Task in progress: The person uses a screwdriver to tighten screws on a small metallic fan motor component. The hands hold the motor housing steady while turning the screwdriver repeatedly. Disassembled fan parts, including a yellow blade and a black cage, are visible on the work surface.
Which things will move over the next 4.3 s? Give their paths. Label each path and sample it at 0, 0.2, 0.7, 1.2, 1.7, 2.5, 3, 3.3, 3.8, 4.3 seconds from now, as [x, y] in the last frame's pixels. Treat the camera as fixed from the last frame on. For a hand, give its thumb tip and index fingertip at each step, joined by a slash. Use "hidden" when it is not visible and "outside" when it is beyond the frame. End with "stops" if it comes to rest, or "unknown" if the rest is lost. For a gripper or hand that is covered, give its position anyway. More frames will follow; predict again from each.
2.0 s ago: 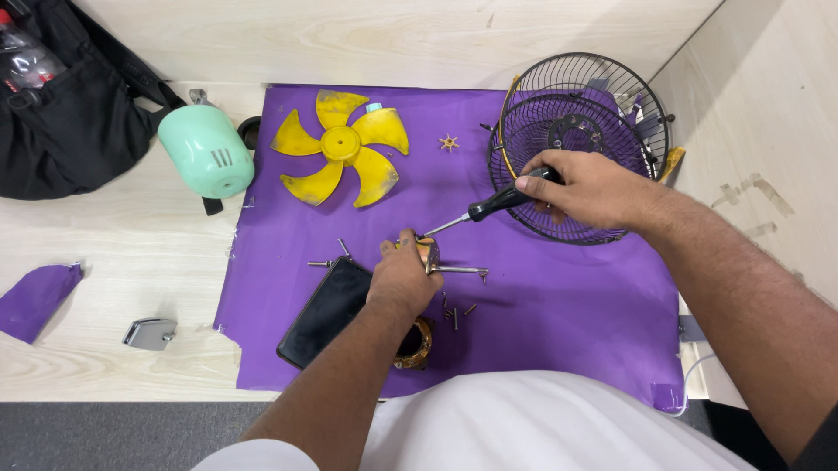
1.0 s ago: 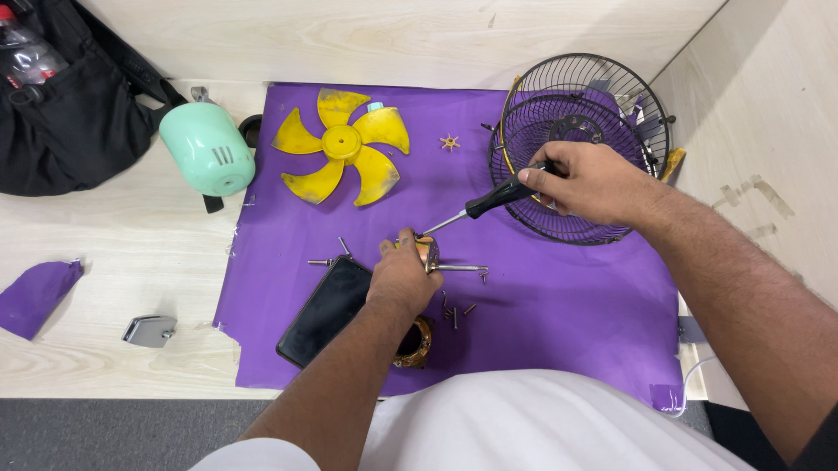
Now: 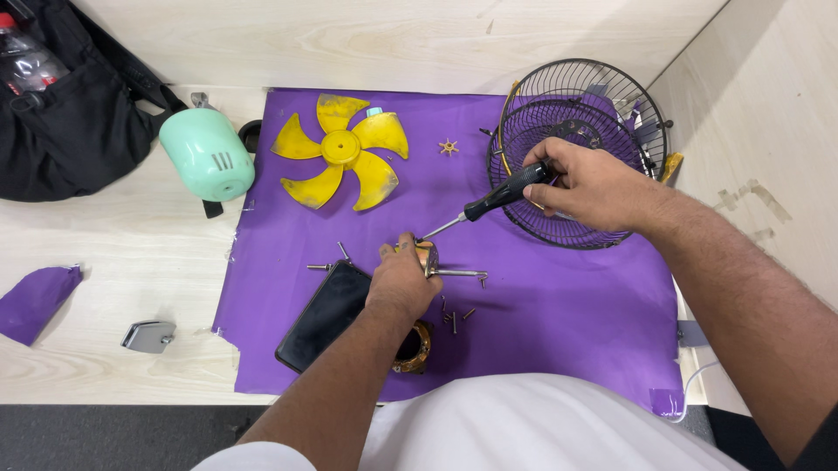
right hand: [522, 193]/[530, 174] [520, 193]/[527, 173] [518, 188]/[534, 187] [527, 198]/[519, 166] [527, 197]/[519, 168] [525, 196]/[524, 169] [526, 181]/[533, 172] [523, 182]/[524, 164] [517, 179]/[555, 213] [524, 223]/[527, 202]

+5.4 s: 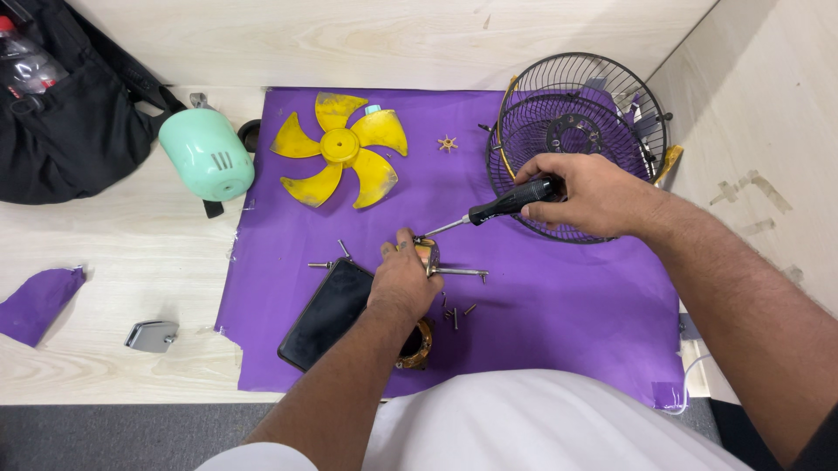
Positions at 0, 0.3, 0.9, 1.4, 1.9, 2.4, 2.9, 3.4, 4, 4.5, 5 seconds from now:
black-handled screwdriver: [495, 208] [497, 224] [496, 242] [504, 245] [522, 209] [523, 200] stops
metal fan motor with shaft: [427, 259] [430, 260] [431, 260] [432, 259] [438, 251] [441, 231] [445, 222] stops
left hand: [435, 281]/[406, 238] [438, 287]/[410, 237] [438, 287]/[410, 237] [438, 285]/[413, 238] [448, 275]/[418, 229] [458, 250]/[417, 210] [466, 236]/[426, 200] [464, 239]/[422, 196] stops
right hand: [518, 216]/[521, 189] [508, 204]/[524, 221] [515, 244]/[527, 222] [525, 252]/[531, 242] [545, 219]/[554, 203] [548, 209]/[553, 193] [553, 205]/[558, 188] [554, 210]/[556, 187] [555, 204]/[553, 182] [547, 206]/[552, 186] [546, 207]/[549, 185]

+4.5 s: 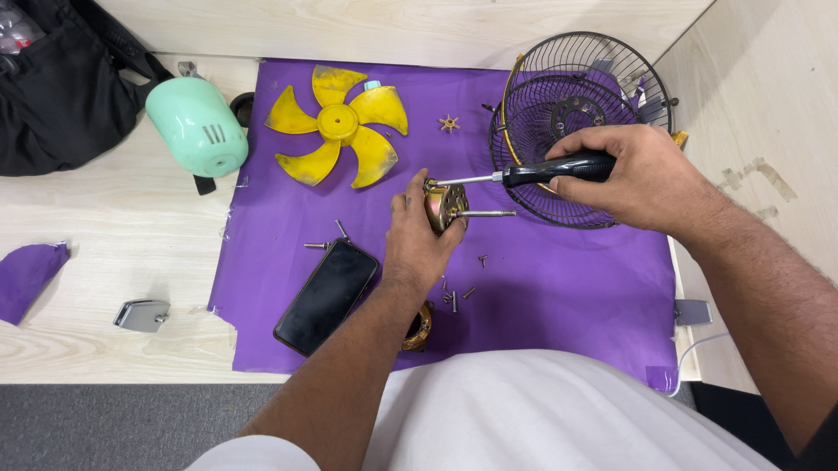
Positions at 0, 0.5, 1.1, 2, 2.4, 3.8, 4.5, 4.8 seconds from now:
black-handled screwdriver: [525, 174] [525, 175] [513, 180] [502, 182] stops
metal fan motor with shaft: [444, 207] [444, 205] [438, 215] [435, 238] stops
left hand: [463, 223]/[420, 170] [463, 222]/[419, 171] [455, 232]/[414, 182] [448, 260]/[421, 209] [442, 260]/[418, 209] [440, 266]/[418, 213] stops
right hand: [552, 188]/[557, 167] [551, 188]/[554, 166] [551, 192]/[550, 155] [530, 179]/[531, 155] [536, 171]/[544, 164] [549, 133]/[530, 148] [563, 134]/[526, 141] [567, 132]/[532, 140]

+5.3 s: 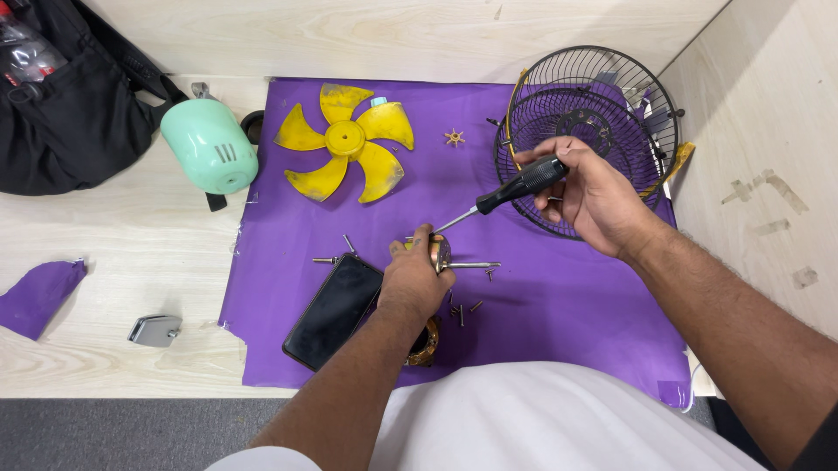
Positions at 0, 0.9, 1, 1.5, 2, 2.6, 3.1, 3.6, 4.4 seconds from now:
black-handled screwdriver: [500, 195] [504, 196] [503, 196] [500, 196] [505, 204] [517, 191] [517, 177] stops
metal fan motor with shaft: [436, 254] [436, 254] [437, 254] [437, 254] [436, 251] [431, 247] [435, 230] [438, 222] [436, 220]
left hand: [444, 278]/[424, 226] [443, 279]/[424, 226] [444, 280]/[425, 227] [443, 279]/[426, 226] [444, 279]/[425, 227] [442, 270]/[420, 218] [449, 251]/[424, 199] [454, 238]/[424, 186] [453, 238]/[421, 185]
right hand: [565, 151]/[537, 155] [552, 164]/[530, 162] [560, 169]/[527, 157] [557, 149]/[544, 166] [529, 208]/[524, 184] [549, 172]/[545, 170] [560, 169]/[552, 155] stops

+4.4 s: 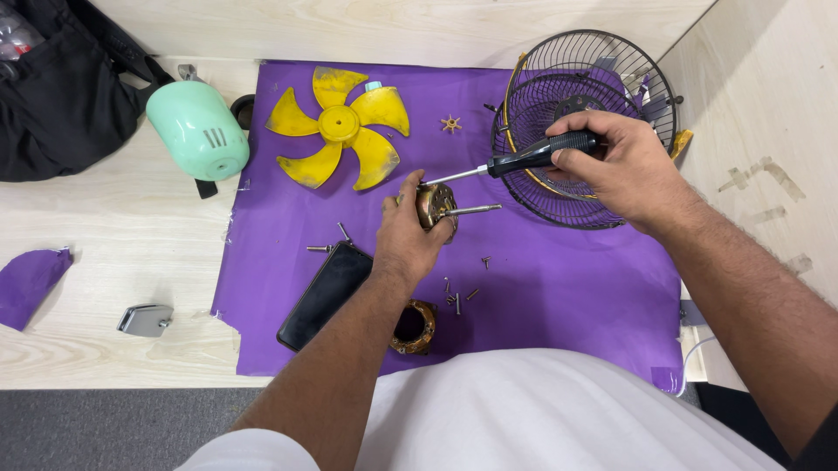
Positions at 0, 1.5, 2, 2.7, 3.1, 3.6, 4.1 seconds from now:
black-handled screwdriver: [513, 161] [509, 203] [506, 206] [505, 206] [508, 210] [505, 210] [505, 203]
metal fan motor with shaft: [433, 207] [433, 243] [432, 244] [433, 245] [438, 256] stops
left hand: [450, 225]/[418, 172] [439, 265]/[426, 217] [439, 265]/[420, 213] [440, 268]/[423, 223] [446, 279]/[433, 228] stops
right hand: [558, 156]/[547, 141] [537, 211]/[544, 186] [537, 203]/[546, 202] [535, 214]/[534, 180] [531, 218]/[525, 181] [527, 218]/[535, 177] [523, 196]/[537, 183]

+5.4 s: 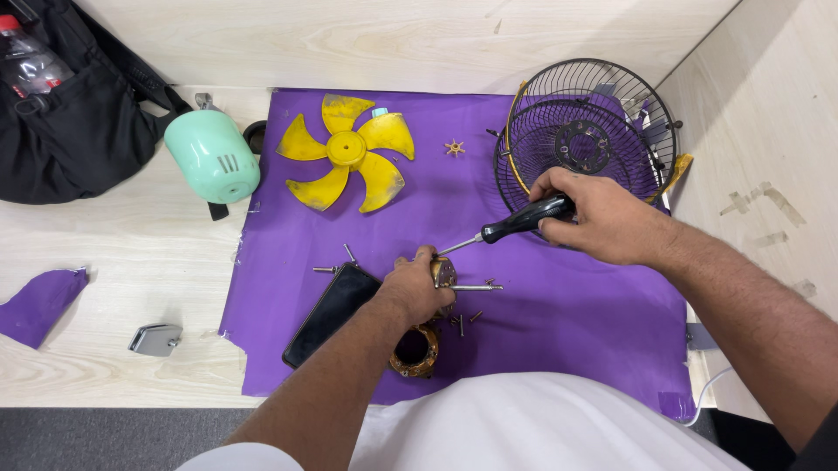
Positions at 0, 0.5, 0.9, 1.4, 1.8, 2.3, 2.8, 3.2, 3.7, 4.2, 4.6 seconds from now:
right hand: [539, 227]/[535, 202] [534, 231]/[530, 199] [520, 223]/[524, 197] [520, 224]/[533, 209] [524, 226]/[535, 215] [533, 216]/[527, 192] [529, 226]/[516, 202] [519, 217]/[546, 231] [522, 228]/[527, 205] [526, 237]/[522, 206] [529, 235]/[536, 210]

